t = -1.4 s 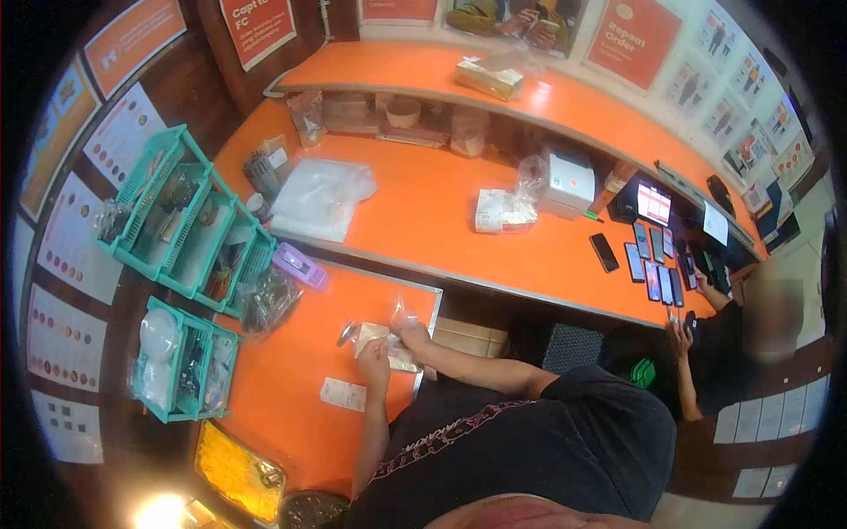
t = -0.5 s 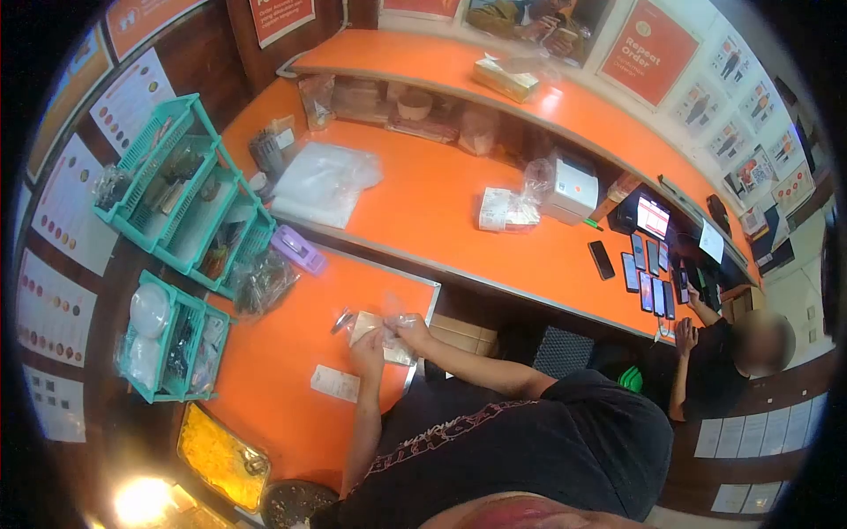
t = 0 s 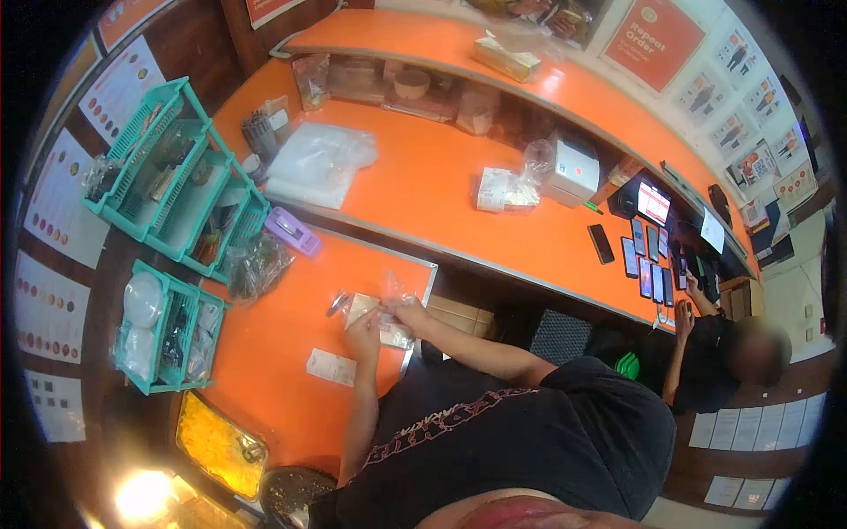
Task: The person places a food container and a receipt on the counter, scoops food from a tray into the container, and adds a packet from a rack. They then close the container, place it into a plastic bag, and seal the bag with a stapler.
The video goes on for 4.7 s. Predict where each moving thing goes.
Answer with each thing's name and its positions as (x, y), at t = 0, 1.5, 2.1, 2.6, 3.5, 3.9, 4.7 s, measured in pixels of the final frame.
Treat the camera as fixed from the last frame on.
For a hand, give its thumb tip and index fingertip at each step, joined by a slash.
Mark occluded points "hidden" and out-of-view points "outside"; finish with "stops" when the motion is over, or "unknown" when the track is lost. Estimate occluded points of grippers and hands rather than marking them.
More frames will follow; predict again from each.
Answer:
left hand: (376, 315)/(375, 308) (367, 311)/(367, 309) (374, 314)/(370, 312) (372, 314)/(371, 309) (364, 322)/(365, 320) (374, 318)/(356, 306) (344, 365)/(329, 358)
right hand: (382, 303)/(380, 301) (388, 311)/(385, 308) (385, 312)/(381, 306) (384, 312)/(383, 310) (374, 315)/(371, 308) (384, 326)/(380, 322) (361, 296)/(364, 288)

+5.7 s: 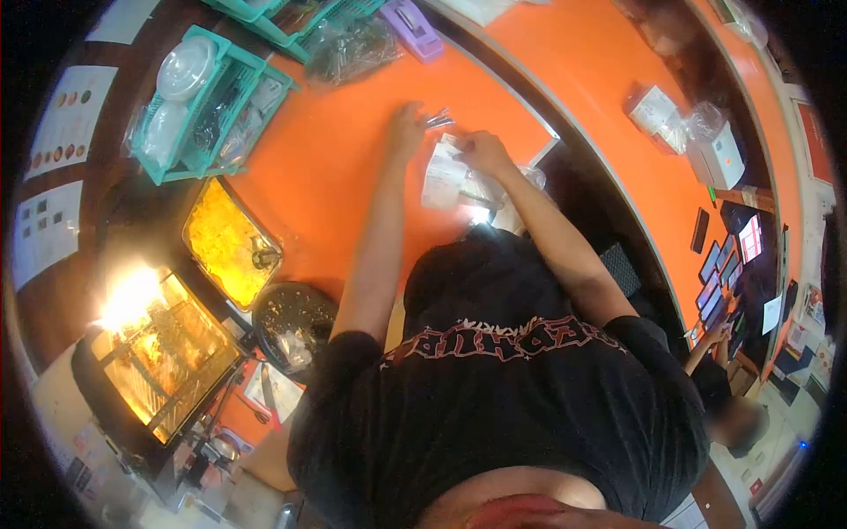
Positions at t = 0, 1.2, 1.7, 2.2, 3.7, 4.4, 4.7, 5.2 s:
food box in clear plastic bag: (482, 183) (489, 191) (490, 196) (491, 196) (513, 198) (486, 190) (478, 180) (479, 181)
white paper receipt: (443, 175) (449, 190) (455, 197) (453, 199) (470, 208) (472, 194) (465, 185) (460, 185)
small metal stapler: (435, 119) (443, 143) (446, 148) (447, 148) (457, 161) (392, 181) stops
left hand: (434, 127)/(423, 106) (438, 153)/(440, 148) (440, 154)/(444, 151) (444, 156)/(448, 153) (455, 174)/(462, 164) (441, 185)/(441, 186) (462, 201)/(463, 194) (456, 224)/(458, 207)
right hand: (456, 159)/(460, 149) (459, 160)/(458, 157) (463, 158)/(465, 157) (463, 161)/(464, 159) (475, 166)/(480, 165) (490, 173)/(490, 163) (490, 165)/(490, 155) (495, 169)/(501, 151)

